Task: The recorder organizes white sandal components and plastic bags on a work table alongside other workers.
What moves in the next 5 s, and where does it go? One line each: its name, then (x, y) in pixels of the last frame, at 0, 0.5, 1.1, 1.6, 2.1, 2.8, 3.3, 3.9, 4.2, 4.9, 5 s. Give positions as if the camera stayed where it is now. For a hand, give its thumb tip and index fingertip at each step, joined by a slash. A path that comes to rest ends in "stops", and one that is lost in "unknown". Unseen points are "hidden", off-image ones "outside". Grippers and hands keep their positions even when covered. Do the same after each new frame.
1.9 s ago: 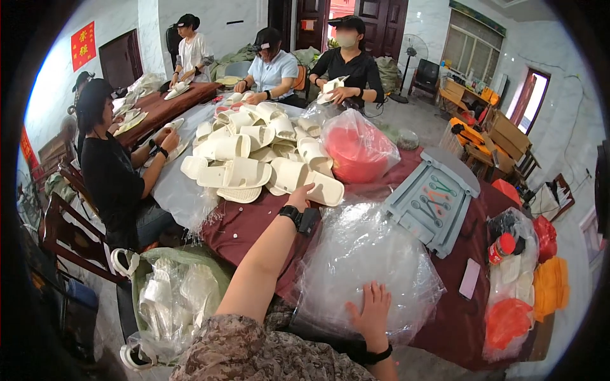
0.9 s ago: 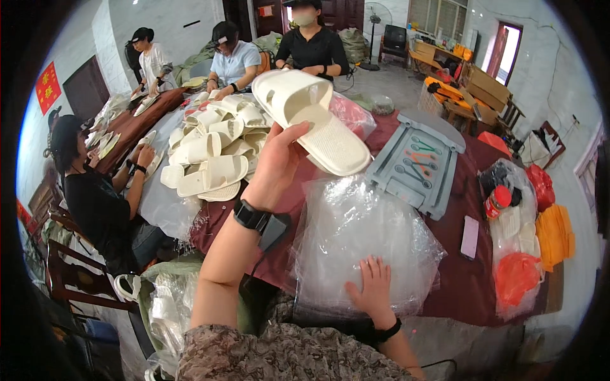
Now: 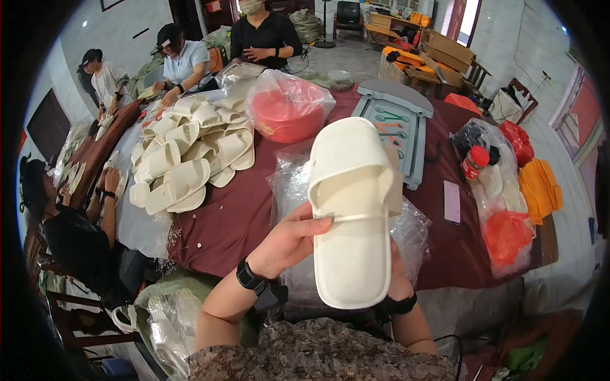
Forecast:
pair of white sandals: (353, 211) (343, 220) (363, 210) (384, 246) (360, 272) (354, 261) (337, 237) (316, 226) (319, 225) (310, 228) (307, 227)
clear plastic bag: (348, 217) (348, 217) (338, 222) (315, 222) (318, 217) (312, 218) (327, 229) (316, 232) (318, 234) (313, 237) (311, 237)
left hand: (329, 219)/(343, 194) (318, 238)/(301, 216) (318, 280)/(320, 242) (301, 276)/(306, 254) (308, 250)/(316, 231) (304, 237)/(313, 222) (346, 282)/(365, 269) (292, 258)/(282, 233) (306, 268)/(276, 240) (298, 257)/(291, 234) (301, 255)/(282, 231)
right hand: (373, 240)/(372, 226) (376, 235)/(384, 223) (366, 210)/(371, 216) (398, 249)/(398, 241) (372, 281)/(369, 269) (354, 275)/(365, 276) (343, 261)/(345, 253) (336, 288)/(330, 261) (366, 253)/(370, 231) (355, 248)/(353, 232) (345, 257)/(345, 236)

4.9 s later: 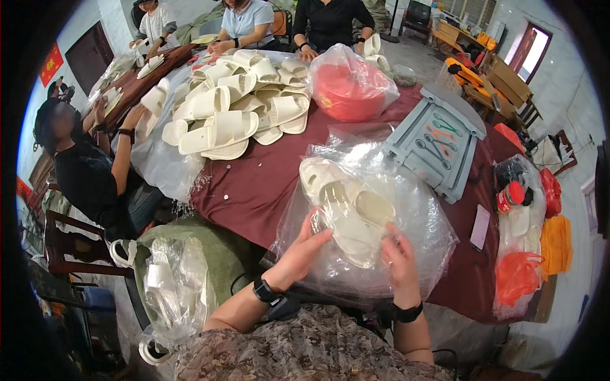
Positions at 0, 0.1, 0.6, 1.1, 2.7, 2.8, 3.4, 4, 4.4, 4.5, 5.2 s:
pair of white sandals: (347, 210) (345, 207) (234, 207) (169, 279) (166, 286) stops
clear plastic bag: (345, 219) (343, 219) (233, 224) (182, 293) (167, 296) stops
stack of clear plastic bags: (370, 227) (370, 227) (370, 227) (370, 227) (364, 213) (363, 212) (362, 213) (376, 209) (370, 213) (367, 214) (325, 217)
left hand: (329, 236)/(326, 210) (333, 234)/(318, 205) (222, 253)/(186, 215) (180, 319)/(165, 309) (320, 225)/(296, 203) (321, 226)/(298, 203) (312, 221)/(298, 205) (334, 220)/(311, 190) (336, 211)/(314, 187) (333, 211)/(318, 190) (281, 219)/(264, 198)
right hand: (386, 242)/(387, 226) (374, 248)/(378, 227) (379, 250)/(382, 235) (372, 243)/(377, 231) (400, 240)/(414, 227) (398, 240)/(412, 228) (393, 235)/(397, 215) (432, 216)/(447, 202) (422, 222)/(434, 215) (416, 224)/(424, 220) (376, 224)/(387, 214)

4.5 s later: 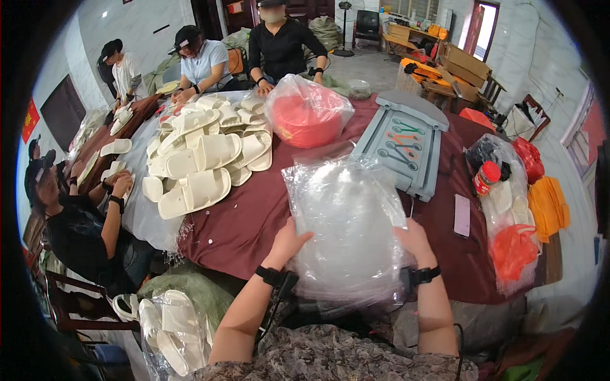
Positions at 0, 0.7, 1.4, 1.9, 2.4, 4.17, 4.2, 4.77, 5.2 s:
stack of clear plastic bags: (347, 231) (306, 242) (259, 264) (278, 251) (290, 255) (287, 260) (287, 260) (287, 259) (282, 257)
left hand: (312, 235)/(294, 218) (263, 252)/(244, 235) (241, 267)/(225, 252) (242, 268)/(225, 254) (252, 264)/(233, 259) (253, 285)/(232, 266) (254, 284)/(231, 265) (256, 282)/(231, 271) (256, 281)/(231, 270)
right hand: (395, 229)/(403, 223) (354, 238)/(364, 226) (289, 283)/(280, 261) (322, 249)/(322, 230) (338, 249)/(342, 229) (333, 265)/(343, 242) (332, 261)/(342, 236) (334, 254)/(339, 232) (328, 262)/(332, 238)

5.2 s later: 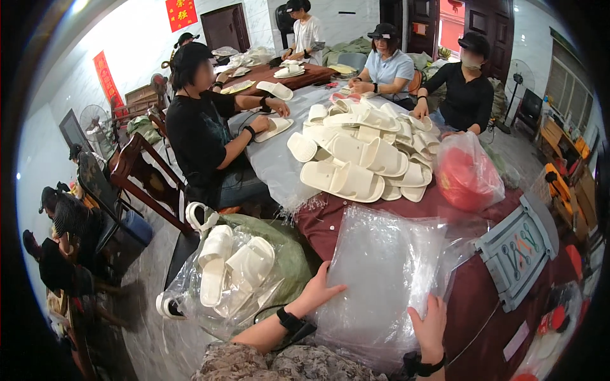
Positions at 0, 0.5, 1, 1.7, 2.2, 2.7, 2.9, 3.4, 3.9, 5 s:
stack of clear plastic bags: (381, 283) (386, 284) (392, 284) (395, 287) (386, 286) (385, 285) (388, 288) (379, 284) (362, 278) (373, 282)
left hand: (346, 286)/(330, 262) (345, 291)/(330, 265) (346, 292)/(331, 264) (352, 296)/(337, 265) (349, 295)/(334, 265) (344, 289)/(327, 264) (346, 291)/(336, 277) (342, 292)/(342, 278) (317, 284)/(316, 270) (331, 290)/(329, 276)
right hand: (413, 312)/(430, 296) (415, 309)/(432, 297) (421, 316)/(434, 306) (431, 315)/(454, 299) (424, 313)/(444, 295) (427, 315)/(455, 297) (427, 314)/(446, 298) (416, 307)/(428, 291) (434, 285)/(444, 272) (451, 277)/(450, 276)

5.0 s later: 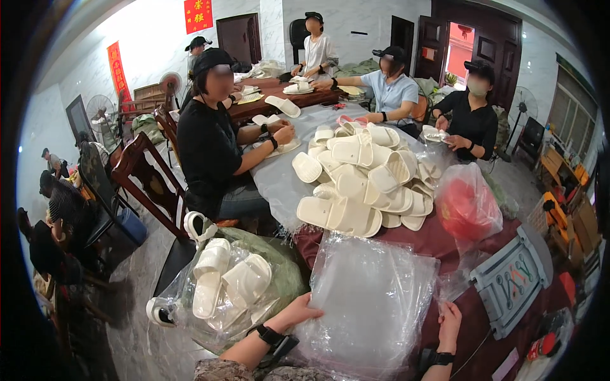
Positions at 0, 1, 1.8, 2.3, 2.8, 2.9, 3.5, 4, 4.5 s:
stack of clear plastic bags: (367, 307) (377, 310) (378, 313) (382, 313) (386, 314) (384, 313) (386, 314) (389, 309) (387, 307)
clear plastic bag: (457, 274) (458, 279) (459, 278) (460, 274) (463, 278) (460, 283) (461, 287) (464, 286) (459, 282)
left hand: (325, 312)/(324, 299) (337, 316)/(338, 301) (337, 316)/(340, 300) (344, 313)/(346, 297) (347, 312)/(349, 298) stops
right hand: (444, 304)/(443, 303) (444, 306)/(444, 305) (444, 305)/(443, 305) (445, 305)/(444, 304) (445, 308)/(444, 309) (444, 307)/(442, 307) (449, 310)/(448, 309) (458, 307)/(451, 303) (451, 310)/(454, 300)

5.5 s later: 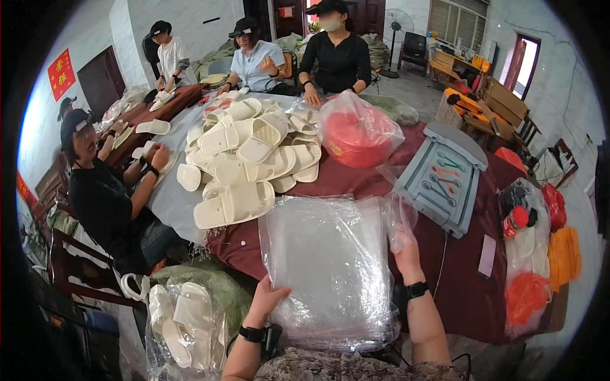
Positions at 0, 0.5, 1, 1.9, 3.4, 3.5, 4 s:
clear plastic bag: (397, 208) (393, 234) (337, 269) (338, 270) (338, 264) (336, 265) (340, 263)
right hand: (399, 235)/(396, 230) (376, 295)/(368, 291) (365, 295)/(362, 280) (360, 299)/(364, 272) (359, 294)/(374, 268) (358, 292)/(370, 266) (392, 274)/(400, 249)

